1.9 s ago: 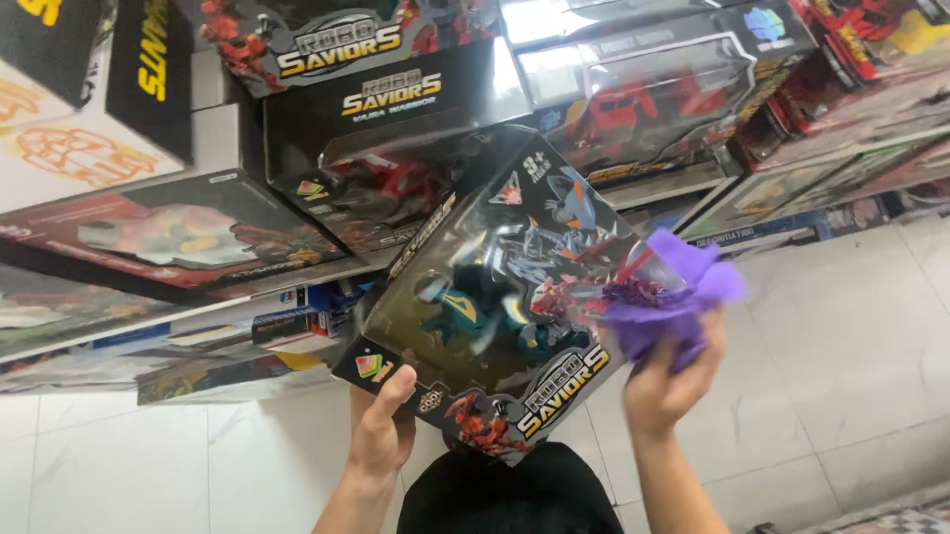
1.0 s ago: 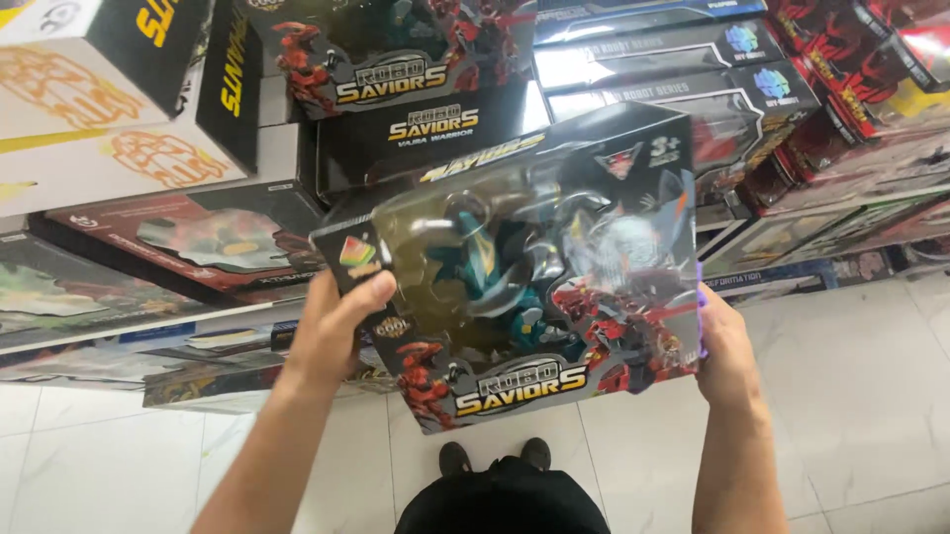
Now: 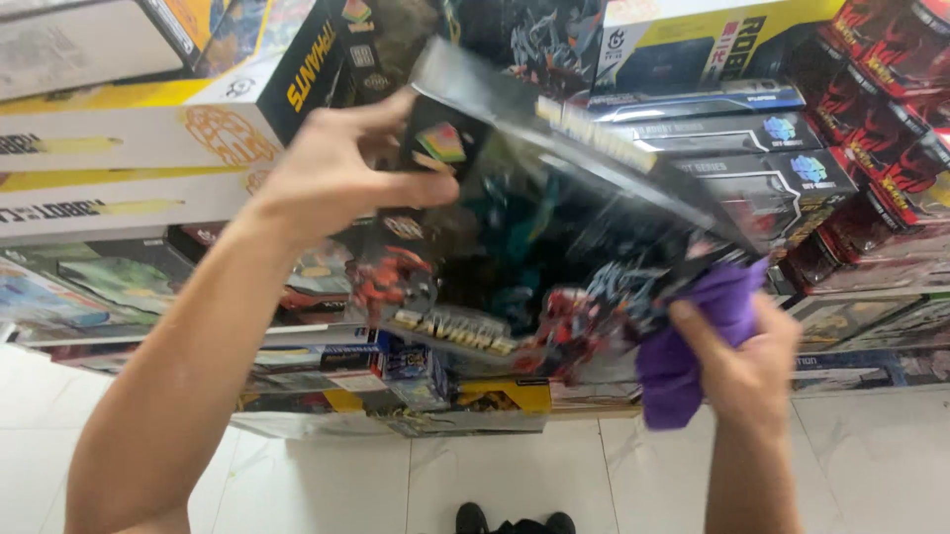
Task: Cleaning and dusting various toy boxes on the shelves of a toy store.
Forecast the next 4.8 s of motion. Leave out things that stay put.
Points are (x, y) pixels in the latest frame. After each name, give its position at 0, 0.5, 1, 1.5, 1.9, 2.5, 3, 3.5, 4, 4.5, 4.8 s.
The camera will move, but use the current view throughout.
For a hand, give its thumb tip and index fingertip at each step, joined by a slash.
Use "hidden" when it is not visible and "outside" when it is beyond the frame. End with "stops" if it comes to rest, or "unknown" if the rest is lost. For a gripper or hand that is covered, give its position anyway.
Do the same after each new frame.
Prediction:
purple cleaning cloth: (698, 341) (637, 134) (654, 105) (656, 142) (929, 147) (756, 158) (810, 241) (796, 368) (795, 344) (861, 401) (789, 390)
Robo Saviors box with teal robot: (542, 223) (443, 87) (442, 77) (452, 95) (679, 186) stops
DIY-Robot box with red robot: (764, 193) (764, 193) (764, 193) (764, 193) (764, 193) (713, 200) (791, 242) (745, 365) (664, 399) (663, 393) (683, 369)
left hand: (443, 187)/(448, 128) (324, 55)/(331, 33) (352, 48)/(365, 19) (359, 93)/(329, 38) (445, 259)/(411, 220) (589, 208)/(602, 140) (658, 287)/(698, 218) (671, 423)/(624, 340) (612, 458)/(560, 376) (542, 390)/(539, 369) (579, 361)/(572, 348)
right hand: (681, 304)/(694, 288) (611, 90)/(625, 66) (625, 71)/(635, 40) (655, 109)/(677, 62) outside (733, 231)/(741, 151) (821, 262)/(825, 193) (790, 405)/(788, 317) (783, 368)/(772, 338) (825, 402)/(811, 372) (721, 449)/(740, 385)

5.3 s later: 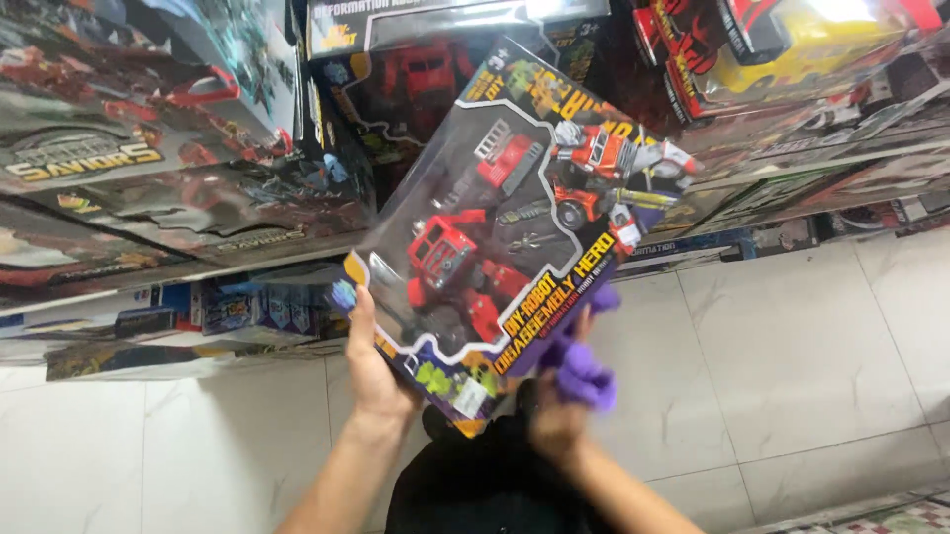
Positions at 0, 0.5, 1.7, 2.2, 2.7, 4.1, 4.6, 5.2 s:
purple cleaning cloth: (582, 360) (710, 304) (623, 264) (682, 221) (619, 150) outside outside outside
DIY-Robot box with red robot: (512, 237) (528, 274) (506, 330) (560, 169) (517, 100) (527, 99) (420, 100) (420, 100)
left hand: (357, 290)/(398, 269) (387, 342)/(390, 312) (451, 393)/(403, 321) (445, 233)/(404, 160) (414, 130)/(358, 80) (510, 116)/(426, 58) (342, 252)/(320, 222) outside
right hand: (544, 365)/(581, 317) (673, 304)/(632, 265) (575, 293)/(574, 259) (649, 208)/(663, 191) (605, 130)/(628, 117) (589, 7)/outside unknown

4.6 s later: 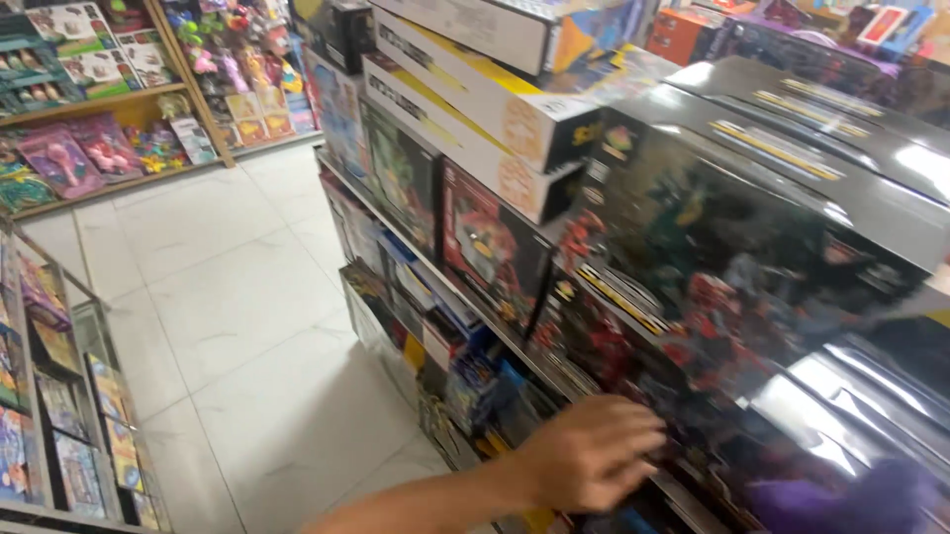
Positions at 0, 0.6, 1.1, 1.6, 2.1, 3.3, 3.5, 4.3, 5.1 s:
purple cleaning cloth: (785, 319) (503, 91) (509, 25) (448, 201) (383, 387) (522, 404) (346, 397) hidden (393, 334)
blue and orange transforming robot box: (505, 22) outside outside (432, 11) (353, 212) (403, 341) (398, 330) (392, 378) (354, 277)
left hand: (646, 467)/(653, 436) outside outside outside (296, 207)/(342, 213) unknown

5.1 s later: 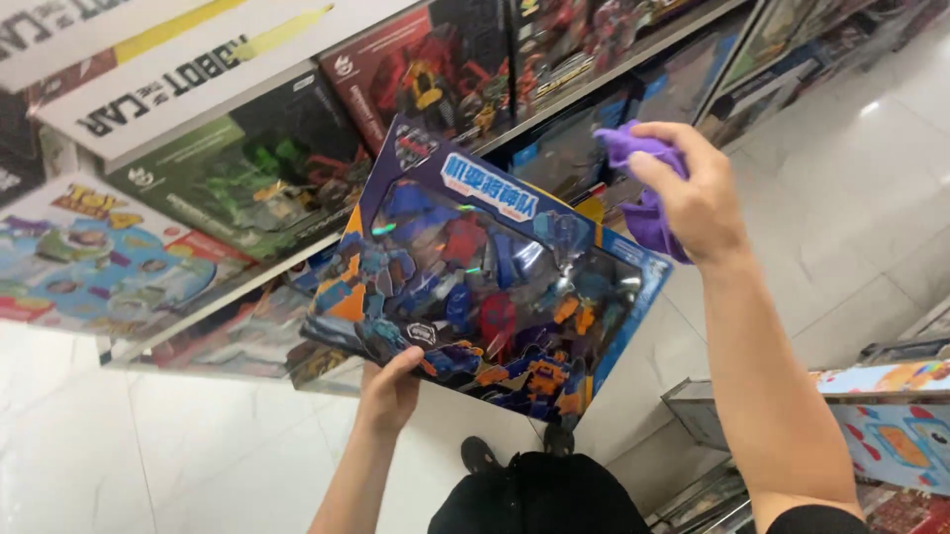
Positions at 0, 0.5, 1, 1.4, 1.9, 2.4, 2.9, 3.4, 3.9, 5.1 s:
purple cleaning cloth: (646, 185) (598, 227) (636, 215) (519, 170) (518, 233) (592, 305) (695, 189) (592, 239) (562, 303) hidden
blue and orange transforming robot box: (490, 279) (455, 252) (479, 233) (516, 291) (574, 290) (587, 219) (554, 230) (598, 252) (547, 260) (426, 225)
left hand: (413, 352)/(402, 320) (345, 273)/(349, 250) (317, 301)/(360, 256) (347, 329)/(367, 280) (485, 363)/(469, 340) (529, 319)/(517, 297) (519, 337)/(504, 310) (530, 361)/(517, 337) (499, 381)/(489, 352) (328, 380)/(328, 351)
right hand: (632, 163)/(632, 134) (553, 207)/(547, 190) (599, 169)/(593, 167) (514, 221)/(507, 193) (421, 280)/(430, 224) (533, 319)/(526, 282) (694, 200)/(703, 174) (537, 255)/(519, 214) (534, 320)/(542, 260) unknown

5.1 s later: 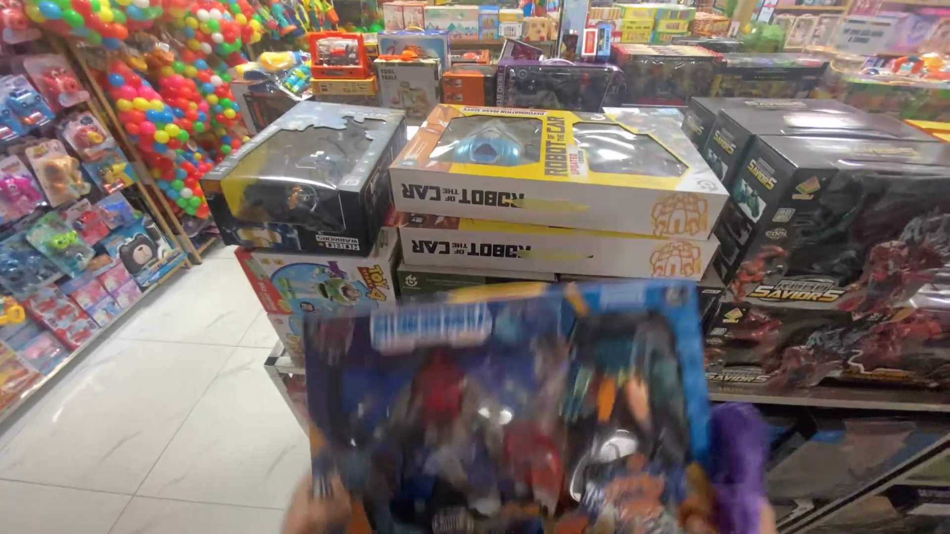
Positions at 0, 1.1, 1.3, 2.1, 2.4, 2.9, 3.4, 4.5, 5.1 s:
purple cleaning cloth: hidden (702, 131) (706, 131) (569, 273) (434, 237) (439, 218) (423, 285) (447, 434) (443, 394)
blue and orange transforming robot box: (505, 415) (504, 88) (511, 94) (496, 122) (496, 122) (496, 122) (496, 122) hidden hidden
black Walking Robot box: (309, 175) (309, 175) (309, 175) (309, 175) (409, 203) (432, 194) (377, 199) (417, 525) outside
left hand: (347, 484)/(362, 458) (392, 75)/(408, 102) (396, 88)/(404, 116) (229, 113)/(247, 137) (301, 145)/(329, 189) (331, 148)/(344, 162) (172, 213)/(192, 163) (219, 469)/(306, 478) outside/(318, 511)

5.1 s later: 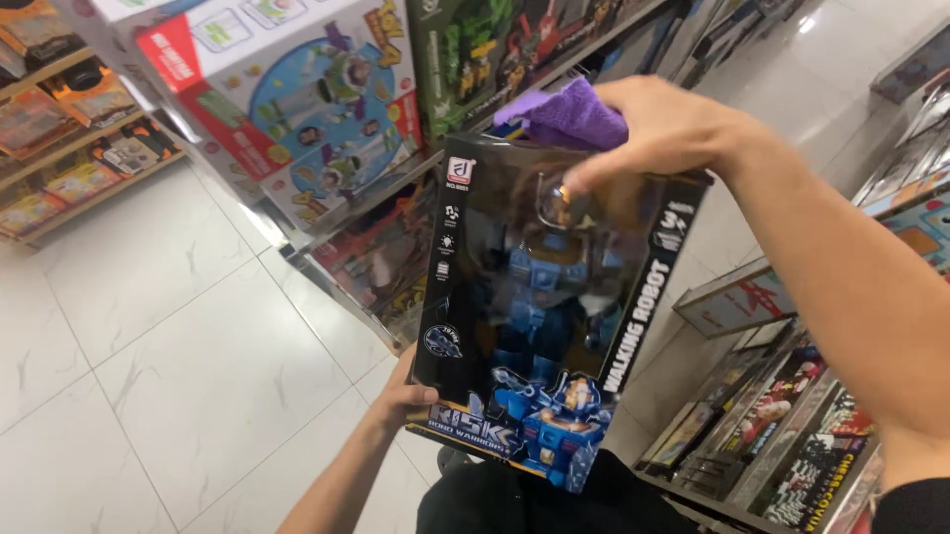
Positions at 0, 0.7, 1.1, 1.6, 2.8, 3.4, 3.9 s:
purple cleaning cloth: (564, 116) (516, 307) (505, 267) (520, 239) (574, 227) (591, 235) (636, 220)
black Walking Robot box: (549, 304) (511, 234) (555, 301) (552, 316) (510, 336) (501, 352) (511, 334)
left hand: (431, 392)/(453, 333) (486, 360)/(478, 325) (516, 409)/(495, 356) (509, 426)/(469, 365) (451, 444)/(427, 374) (445, 466)/(403, 388) (444, 457)/(408, 378)
right hand: (586, 190)/(573, 143) (534, 338)/(529, 289) (493, 302)/(464, 261) (494, 293)/(460, 265) (533, 171)/(512, 166) (516, 198)/(513, 204) (574, 188)/(571, 192)

